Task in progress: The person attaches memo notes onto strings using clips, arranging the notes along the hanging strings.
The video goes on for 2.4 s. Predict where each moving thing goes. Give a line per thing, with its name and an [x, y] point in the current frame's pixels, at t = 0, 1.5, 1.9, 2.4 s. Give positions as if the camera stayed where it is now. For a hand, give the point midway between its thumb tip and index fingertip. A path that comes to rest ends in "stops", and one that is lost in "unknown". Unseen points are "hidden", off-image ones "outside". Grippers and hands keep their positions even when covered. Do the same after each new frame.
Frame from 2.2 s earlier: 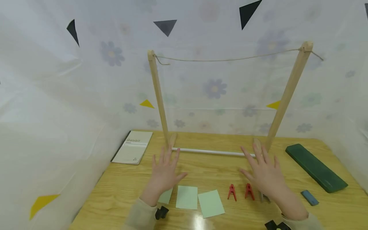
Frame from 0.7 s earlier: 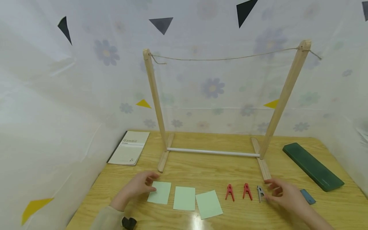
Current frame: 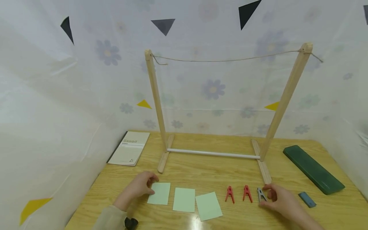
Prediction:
light green memo note: [159, 194] [159, 194] [157, 189] [153, 173]
gray clothespin: [262, 195] [263, 191] [266, 179] [264, 160]
left hand: [158, 188] [158, 189] [154, 184] [149, 169]
right hand: [262, 197] [264, 194] [267, 183] [265, 164]

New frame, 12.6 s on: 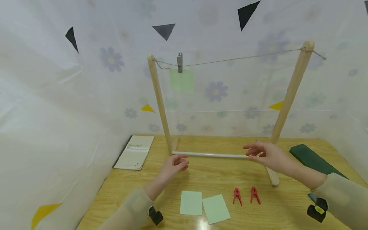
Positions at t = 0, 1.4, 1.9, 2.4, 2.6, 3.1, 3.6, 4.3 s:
left hand: [190, 159] [192, 186] [191, 192] [191, 194] [191, 194] [190, 194] [190, 193] [189, 191]
right hand: [247, 153] [257, 191] [255, 197] [254, 197] [253, 197] [253, 196] [255, 198] [254, 199]

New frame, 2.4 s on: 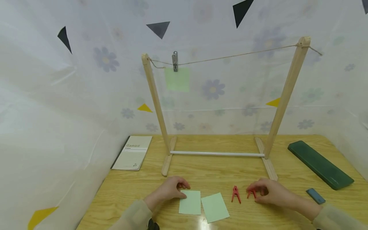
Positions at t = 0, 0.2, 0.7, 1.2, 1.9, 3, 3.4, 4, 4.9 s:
light green memo note: [190, 203] [190, 202] [189, 201] [189, 201] [189, 200] [188, 184] [197, 175] [203, 164] [212, 143]
red clothespin: [252, 193] [252, 192] [252, 191] [255, 192] [257, 193] [259, 170] [255, 159] [251, 143] [243, 116]
left hand: [190, 193] [189, 193] [189, 193] [189, 193] [188, 191] [184, 181] [192, 172] [198, 161] [205, 142]
right hand: [252, 195] [252, 195] [251, 195] [253, 196] [253, 197] [257, 165] [255, 155] [253, 137] [247, 110]

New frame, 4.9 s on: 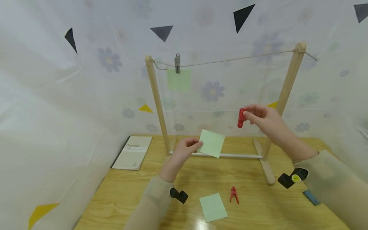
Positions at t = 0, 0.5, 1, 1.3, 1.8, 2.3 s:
light green memo note: [211, 143] [210, 131] [211, 118] [214, 110] [214, 94] [213, 88]
red clothespin: [241, 118] [242, 103] [242, 84] [237, 73] [232, 55] [226, 49]
left hand: [205, 142] [204, 132] [205, 118] [206, 111] [207, 97] [207, 90]
right hand: [245, 112] [246, 98] [246, 78] [241, 67] [236, 49] [230, 41]

